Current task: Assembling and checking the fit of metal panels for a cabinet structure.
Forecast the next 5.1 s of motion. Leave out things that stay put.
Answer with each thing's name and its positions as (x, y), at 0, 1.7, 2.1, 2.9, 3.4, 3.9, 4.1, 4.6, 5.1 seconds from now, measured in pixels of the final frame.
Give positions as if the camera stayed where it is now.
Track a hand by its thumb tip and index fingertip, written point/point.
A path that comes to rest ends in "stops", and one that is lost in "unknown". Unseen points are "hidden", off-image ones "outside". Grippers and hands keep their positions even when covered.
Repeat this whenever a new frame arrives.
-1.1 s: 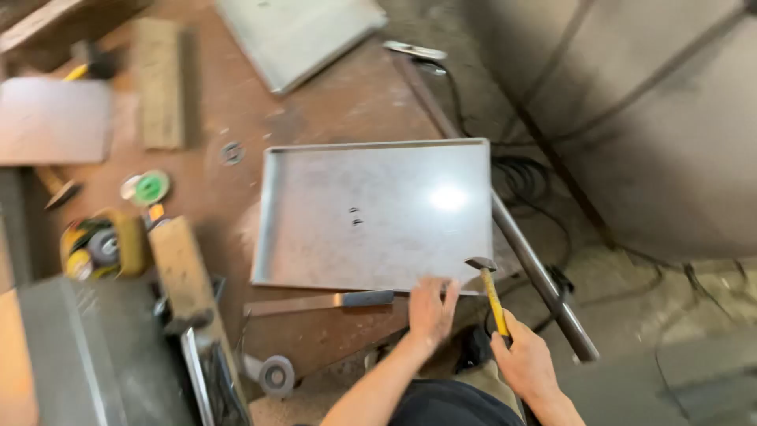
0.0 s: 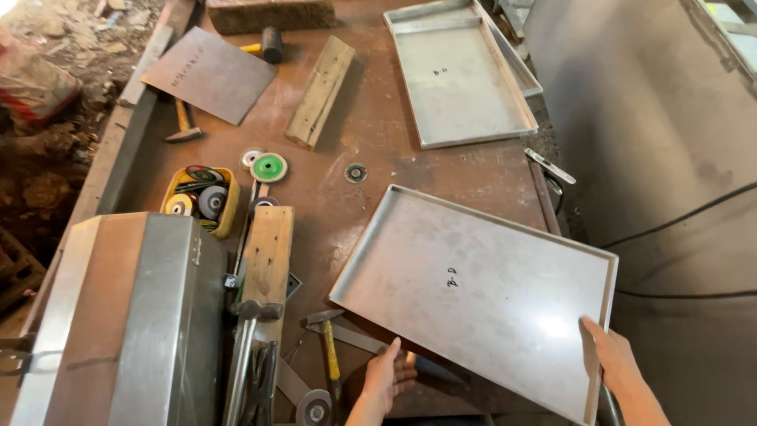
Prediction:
steel tray panel marked B-D: (473, 293) (540, 155) (566, 292) (546, 289) (536, 298) (507, 298) (509, 301) (492, 295) (489, 293)
bent flat steel bar with dark handle: (384, 349) (384, 349) (384, 349) (384, 349) (384, 349) (382, 349) (381, 351) (364, 327) (423, 321)
left hand: (397, 342)/(406, 358) (397, 353)/(387, 370) (473, 401)/(450, 381) (564, 413)/(548, 407) outside (423, 359)/(423, 379) (417, 359)/(408, 365) (374, 342)/(374, 341) (432, 357)/(429, 347)
right hand: (589, 325)/(589, 336) (612, 201)/(606, 193) (656, 363)/(648, 343) (648, 387)/(622, 361) (615, 406)/(596, 387) (561, 421)/(556, 418) (561, 421)/(560, 410) (527, 417)/outside (431, 348)/(443, 367)

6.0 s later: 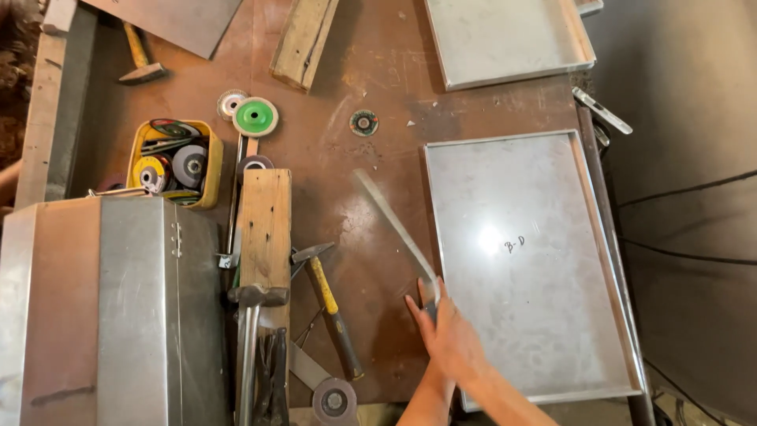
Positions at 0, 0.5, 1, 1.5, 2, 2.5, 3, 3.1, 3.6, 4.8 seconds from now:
steel tray panel marked B-D: (526, 260) (526, 260) (535, 269) (713, 344) (713, 331) (544, 269) (548, 254) (548, 254) (548, 254) (536, 265)
bent flat steel bar with dark handle: (412, 246) (460, 255) (664, 374) (678, 401) (628, 398) (651, 342) (628, 226) (580, 244) (586, 235) (597, 358)
left hand: (455, 300)/(441, 276) (457, 302)/(441, 278) (574, 408)/(561, 389) outside (730, 423)/(712, 424) (547, 398)/(527, 383) (594, 364)/(593, 280) (596, 364)/(593, 280) (594, 362)/(590, 280) (542, 407)/(527, 384)
right hand: (431, 295)/(450, 287) (467, 301)/(480, 309) outside outside outside (679, 416)/outside (640, 281)/(631, 296) (619, 279)/(615, 294) (612, 270)/(604, 286) (621, 420)/outside

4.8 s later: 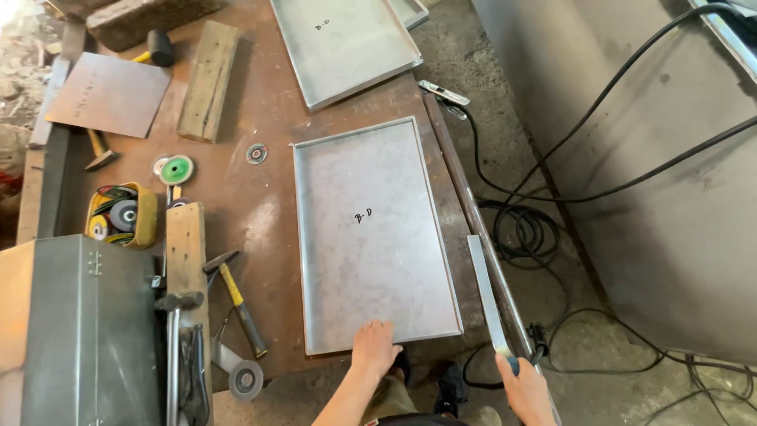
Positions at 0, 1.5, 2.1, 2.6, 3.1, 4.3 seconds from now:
steel tray panel marked B-D: (371, 231) (305, 241) (247, 254) (244, 258) (290, 245) (143, 166)
left hand: (402, 353)/(388, 335) (374, 260)/(376, 250) (320, 287)/(319, 268) (312, 282)/(310, 264) (357, 288)/(335, 274) (36, 46)/(42, 104)

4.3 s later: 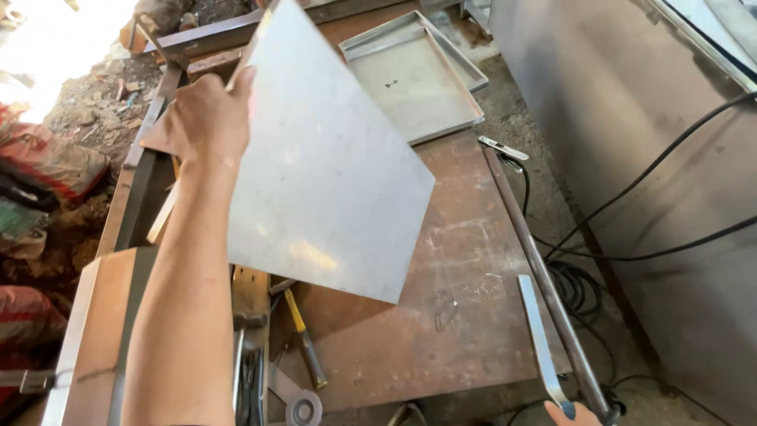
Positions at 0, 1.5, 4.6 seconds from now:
steel tray panel marked B-D: (313, 172) (418, 250) (418, 250)
bent flat steel bar with dark handle: (543, 355) (547, 302) (288, 208)
left hand: (247, 73)/(233, 118) (373, 201)/(362, 185) (311, 243)/(324, 228)
right hand: (550, 400)/(563, 409) (530, 355)/(530, 356) (296, 239)/(306, 239)

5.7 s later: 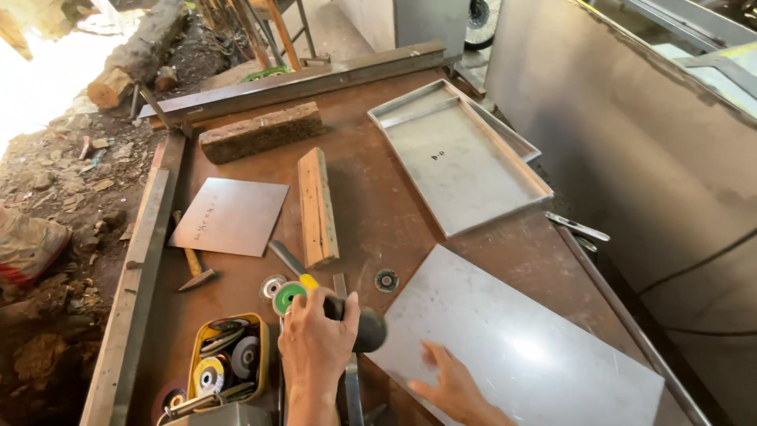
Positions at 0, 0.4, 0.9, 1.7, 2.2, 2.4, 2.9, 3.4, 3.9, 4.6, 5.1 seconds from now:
black rubber mallet with yellow handle: (325, 298) (483, 345) (565, 388) (401, 336) (410, 337) (420, 304) (433, 292) (456, 262) (508, 275) (534, 306) (567, 327)
left hand: (350, 301)/(330, 299) (414, 306)/(435, 318) (502, 342)/(517, 363) (492, 348)/(464, 327) (495, 346)/(463, 322) (495, 344)/(462, 323) (497, 340)/(463, 323) (498, 338)/(465, 322) (498, 338)/(465, 321) (514, 344)/(493, 318) (518, 346)/(497, 318)
right hand: (413, 389)/(423, 349) outside outside (446, 337)/(459, 331) (459, 339)/(470, 332) (466, 322)/(482, 325) (475, 313)/(497, 318) (490, 286)/(509, 296) (545, 305)/(566, 316) (571, 339)/(583, 349) (596, 358)/(612, 375)

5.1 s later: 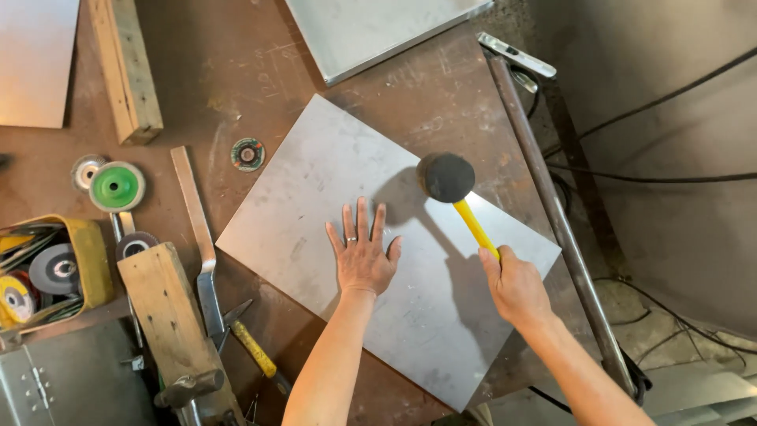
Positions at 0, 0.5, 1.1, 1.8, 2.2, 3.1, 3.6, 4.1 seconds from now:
black rubber mallet with yellow handle: (464, 211) (530, 247) (554, 312) outside outside (488, 246) (273, 252) (319, 273)
left hand: (399, 239)/(380, 205) (401, 238)/(381, 204) (400, 239)/(380, 205) (422, 271)/(393, 233) (420, 271)/(394, 233) (414, 283)/(376, 266) (415, 285)/(377, 266) (422, 285)/(384, 268)
right hand: (482, 253)/(498, 268) (541, 293)/(546, 315) (551, 357)/(558, 368) outside outside (503, 281)/(525, 290) (304, 261)/(328, 251) (346, 280)/(363, 264)

